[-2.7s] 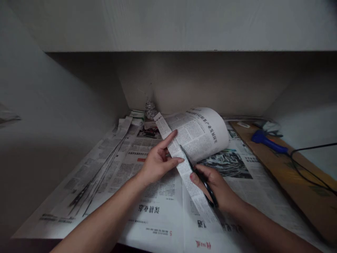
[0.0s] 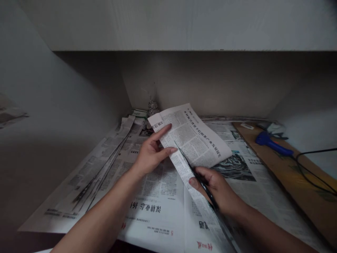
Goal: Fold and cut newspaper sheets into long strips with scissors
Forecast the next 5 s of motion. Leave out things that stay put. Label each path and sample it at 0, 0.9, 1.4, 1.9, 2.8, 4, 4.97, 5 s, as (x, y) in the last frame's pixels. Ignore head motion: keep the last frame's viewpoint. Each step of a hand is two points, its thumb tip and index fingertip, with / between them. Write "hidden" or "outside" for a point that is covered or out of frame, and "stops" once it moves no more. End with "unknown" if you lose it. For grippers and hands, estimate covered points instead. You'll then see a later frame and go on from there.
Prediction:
newspaper sheet: (193, 138) (198, 140) (204, 144) (204, 144) (210, 144) (215, 147) stops
folded newspaper strip: (187, 177) (196, 192) (200, 199) (201, 199) (205, 205) stops
left hand: (178, 150)/(172, 125) (185, 159)/(178, 129) (185, 158)/(179, 130) (184, 157)/(177, 129) (185, 157)/(179, 133) (186, 158)/(181, 136) (185, 157)/(178, 136) (185, 156)/(177, 137)

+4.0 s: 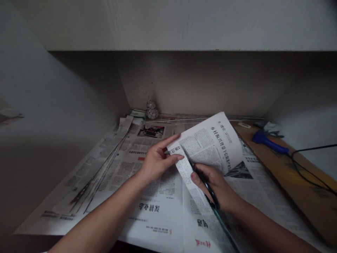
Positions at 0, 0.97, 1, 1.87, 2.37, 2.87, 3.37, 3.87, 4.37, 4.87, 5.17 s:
black-handled scissors: (197, 171) (198, 171) (198, 170) (199, 171) (194, 167) (192, 165) (190, 162) (180, 151) (227, 157) (254, 160) (251, 157)
newspaper sheet: (213, 145) (214, 145) (214, 145) (215, 141) (213, 141) (210, 140) (209, 139) (205, 137) (198, 153) stops
folded newspaper strip: (203, 204) (203, 203) (203, 203) (203, 206) (200, 204) (200, 202) (199, 199) (194, 193) (186, 186) (189, 195) (188, 196)
left hand: (184, 157)/(179, 135) (183, 155)/(176, 136) (183, 155)/(175, 136) (181, 153)/(178, 144) (181, 153)/(178, 143) (180, 151)/(177, 142) (180, 152)/(178, 143) (171, 142)/(170, 136) (161, 136)/(157, 127) (162, 139)/(159, 131) (160, 138)/(159, 132)
right hand: (186, 175)/(192, 182) (186, 174)/(191, 178) (186, 174)/(191, 178) (187, 168)/(193, 177) (182, 168)/(194, 175) (182, 167)/(192, 175) (179, 163)/(190, 169) (171, 153)/(183, 160) unknown

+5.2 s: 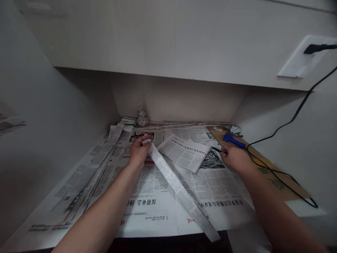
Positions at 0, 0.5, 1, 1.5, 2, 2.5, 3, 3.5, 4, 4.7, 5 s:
black-handled scissors: (221, 151) (229, 154) (236, 155) stops
newspaper sheet: (184, 152) (184, 152) (183, 153) (184, 137) (179, 142) (188, 145) stops
folded newspaper strip: (179, 188) (179, 189) (177, 187) (174, 182) (172, 179) (166, 171) (172, 159) (156, 155) (155, 157) (162, 149) (165, 147)
left hand: (153, 142)/(151, 137) (153, 141)/(151, 137) (152, 142)/(151, 138) (150, 140)/(150, 137) (146, 140)/(144, 134) (142, 136)/(134, 128) (165, 152)/(166, 140) (156, 139)/(148, 140) (150, 136)/(145, 136) (162, 144)/(164, 147) (172, 154)/(169, 156)
right hand: (223, 153)/(222, 151) (237, 158)/(233, 153) (203, 149)/(204, 147) (197, 132)/(198, 132) (179, 131)/(181, 128) (169, 174)/(169, 177) (176, 161)/(177, 169) (171, 172)/(172, 174) (169, 182)/(170, 183) (170, 166)/(172, 175) (177, 157)/(180, 168)

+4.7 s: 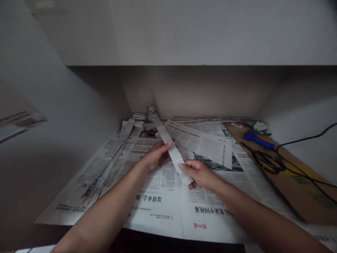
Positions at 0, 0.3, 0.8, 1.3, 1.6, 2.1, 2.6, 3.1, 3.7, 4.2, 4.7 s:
black-handled scissors: (261, 158) (261, 158) (259, 156) (235, 152) (188, 159) (186, 171) (185, 170) (186, 170) (188, 166) (187, 167) (186, 168)
folded newspaper strip: (170, 145) (173, 144) (168, 139) (166, 137) (162, 138) (163, 138) (163, 137) (165, 136) (168, 138) (168, 139) (165, 139)
left hand: (170, 140)/(172, 144) (180, 151)/(178, 153) (176, 147)/(173, 146) (172, 141)/(170, 143) (165, 136)/(165, 137) (163, 135)/(165, 136) (165, 134)/(165, 137) (170, 140)/(171, 141) (180, 149)/(177, 145) (175, 143)/(174, 142) (168, 141)/(166, 139)
right hand: (177, 164)/(180, 173) (186, 155)/(189, 167) (264, 161)/(259, 156) (224, 153)/(224, 154) (192, 154)/(184, 171) (181, 168)/(181, 182) (179, 170)/(181, 183) (181, 166)/(178, 180) (194, 157)/(178, 177) (185, 161)/(183, 183) (184, 162)/(182, 186)

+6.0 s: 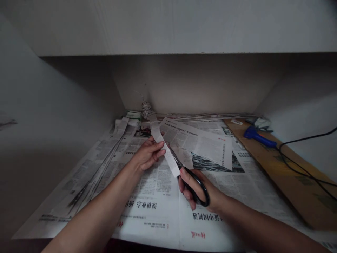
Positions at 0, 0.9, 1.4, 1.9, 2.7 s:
folded newspaper strip: (158, 136) (164, 141) (161, 141) (169, 149) (174, 160)
left hand: (166, 145)/(163, 134) (170, 147)/(167, 134) (166, 146)/(163, 130) (172, 150)/(168, 133) (171, 150)/(169, 134)

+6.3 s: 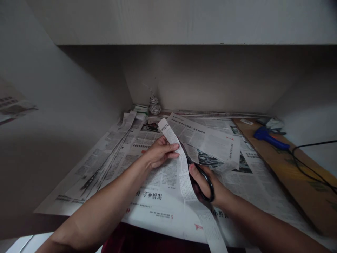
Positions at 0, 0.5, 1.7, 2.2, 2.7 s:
folded newspaper strip: (187, 191) (178, 192) (178, 198) (181, 195) (178, 199)
left hand: (180, 146)/(177, 139) (181, 147)/(178, 140) (183, 148)/(180, 143) (179, 141)/(178, 140) (183, 149)/(183, 146)

